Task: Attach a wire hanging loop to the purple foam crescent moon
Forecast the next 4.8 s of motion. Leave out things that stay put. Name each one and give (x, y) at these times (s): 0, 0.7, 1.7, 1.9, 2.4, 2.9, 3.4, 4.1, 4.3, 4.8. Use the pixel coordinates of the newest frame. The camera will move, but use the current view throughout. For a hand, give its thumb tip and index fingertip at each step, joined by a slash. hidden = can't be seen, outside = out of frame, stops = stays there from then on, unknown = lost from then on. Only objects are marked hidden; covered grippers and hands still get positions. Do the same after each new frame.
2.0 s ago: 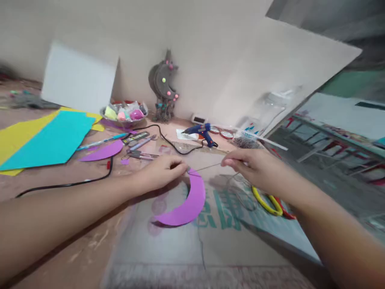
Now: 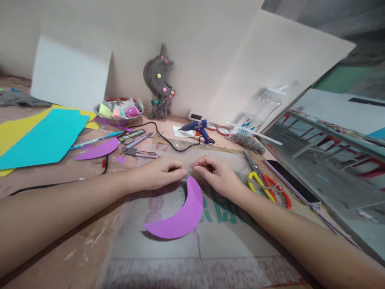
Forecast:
purple foam crescent moon: (189, 217) (196, 208) (196, 207) (195, 210) (193, 212) (194, 215) (197, 211) (193, 207) (192, 204) (194, 201)
thin grey string: (189, 171) (193, 165) (191, 168) (191, 170) (190, 170) (191, 168) (191, 168) (193, 167) (193, 172) (199, 185)
left hand: (185, 172)/(178, 182) (189, 167)/(180, 179) (188, 168)/(181, 178) (187, 170)/(181, 180) (188, 171)/(180, 181) (188, 174)/(182, 184) (188, 170)/(182, 181) (188, 168)/(184, 176) (187, 164)/(183, 172) (187, 163)/(181, 171)
right hand: (195, 168)/(194, 169) (202, 158)/(196, 153) (197, 166)/(192, 165) (197, 165)/(192, 164) (196, 172)/(191, 170) (194, 172)/(194, 175) (196, 170)/(192, 172) (198, 168)/(198, 170) (198, 181)/(194, 180) (217, 147)/(215, 139)

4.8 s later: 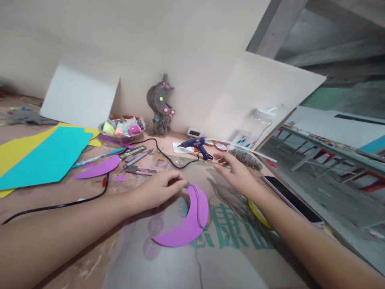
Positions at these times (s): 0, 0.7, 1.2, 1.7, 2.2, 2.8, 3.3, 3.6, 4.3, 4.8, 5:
blue hot glue gun: (197, 144) (199, 143) (211, 152) (195, 142) (230, 180) (224, 187) stops
right hand: (215, 165)/(213, 157) (197, 149)/(199, 148) (206, 161)/(202, 158) (191, 149)/(190, 149) (225, 185)/(216, 191) (218, 194)/(217, 202) (216, 193)/(217, 200) (215, 193)/(218, 201) (216, 194)/(213, 190) (215, 194)/(217, 197) (215, 194)/(218, 199)

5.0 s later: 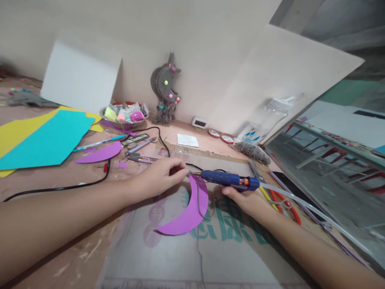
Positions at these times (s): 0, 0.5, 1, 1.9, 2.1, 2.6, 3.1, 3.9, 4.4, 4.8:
purple foam crescent moon: (194, 214) (195, 214) (195, 215) (194, 221) (194, 221) (194, 219) (194, 218) (194, 219) (194, 221) (194, 227)
blue hot glue gun: (229, 180) (229, 180) (228, 180) (211, 132) (205, 135) stops
thin grey string: (199, 196) (198, 196) (198, 197) (200, 203) (200, 204) (201, 201) (202, 203) (194, 179) (193, 181) (193, 184)
left hand: (188, 171)/(184, 178) (188, 172)/(185, 178) (188, 172)/(185, 179) (190, 177)/(186, 184) (190, 176)/(186, 184) (189, 175)/(185, 182) (190, 175)/(185, 183) (190, 177)/(185, 185) (189, 179)/(185, 186) (190, 183)/(184, 190)
right hand: (220, 186)/(223, 191) (221, 184)/(225, 191) (220, 184)/(222, 189) (207, 139)/(210, 140) (201, 140)/(205, 145) (214, 151)/(213, 146) (197, 186)/(197, 187) (201, 179)/(195, 167) (199, 181)/(199, 179) (198, 177)/(199, 179)

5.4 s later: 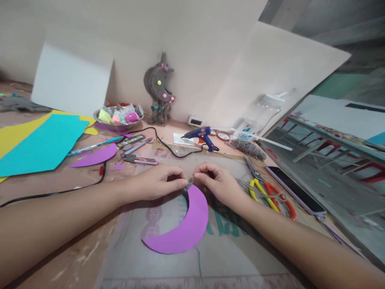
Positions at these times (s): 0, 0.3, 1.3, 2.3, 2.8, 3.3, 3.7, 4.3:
purple foam crescent moon: (192, 227) (194, 227) (206, 175) (207, 163) (209, 159) (207, 165) stops
thin grey string: (190, 184) (190, 183) (190, 174) (203, 172) (182, 167) (181, 173) stops
left hand: (187, 183)/(183, 189) (187, 182)/(183, 189) (182, 156)/(180, 168) (181, 160)/(179, 169) stops
right hand: (195, 174)/(195, 177) (196, 173)/(195, 176) (212, 179)/(205, 179) (217, 149)/(214, 165) (219, 163)/(216, 179) (213, 156)/(212, 165) (215, 143)/(216, 137) (198, 137)/(197, 135)

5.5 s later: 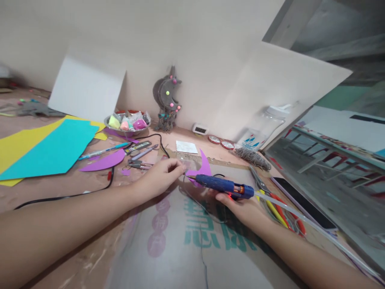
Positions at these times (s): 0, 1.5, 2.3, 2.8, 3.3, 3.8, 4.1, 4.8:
purple foam crescent moon: (203, 172) (201, 172) (203, 171) (203, 170) (200, 171) (205, 176) (211, 176) (207, 169)
blue hot glue gun: (224, 186) (222, 186) (224, 184) (224, 183) (225, 183) (233, 174) (250, 150) (201, 140)

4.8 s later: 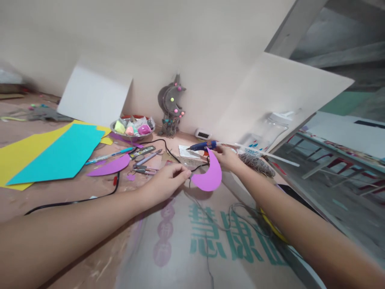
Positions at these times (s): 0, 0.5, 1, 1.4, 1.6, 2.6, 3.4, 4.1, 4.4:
purple foam crescent moon: (212, 177) (210, 175) (214, 199) (213, 203) (213, 205) (217, 215) (228, 223) (233, 220) (231, 219)
thin grey string: (189, 183) (187, 184) (211, 191) (208, 196) (207, 192) (207, 192) (209, 193) (205, 200) (200, 198)
left hand: (193, 172)/(185, 181) (192, 169)/(183, 181) (197, 186)/(190, 194) (196, 187)/(190, 195) (196, 189)/(190, 195) (200, 194)/(192, 202) (201, 198)/(193, 206) (200, 196)/(192, 205) (198, 197)/(191, 204)
right hand: (209, 152)/(210, 152) (193, 227)/(188, 190) (233, 189)/(220, 183) (221, 188)/(220, 190) (220, 185)/(218, 188) (215, 184)/(214, 187) (218, 178)/(216, 181) (208, 202)/(198, 187) (205, 201)/(198, 192)

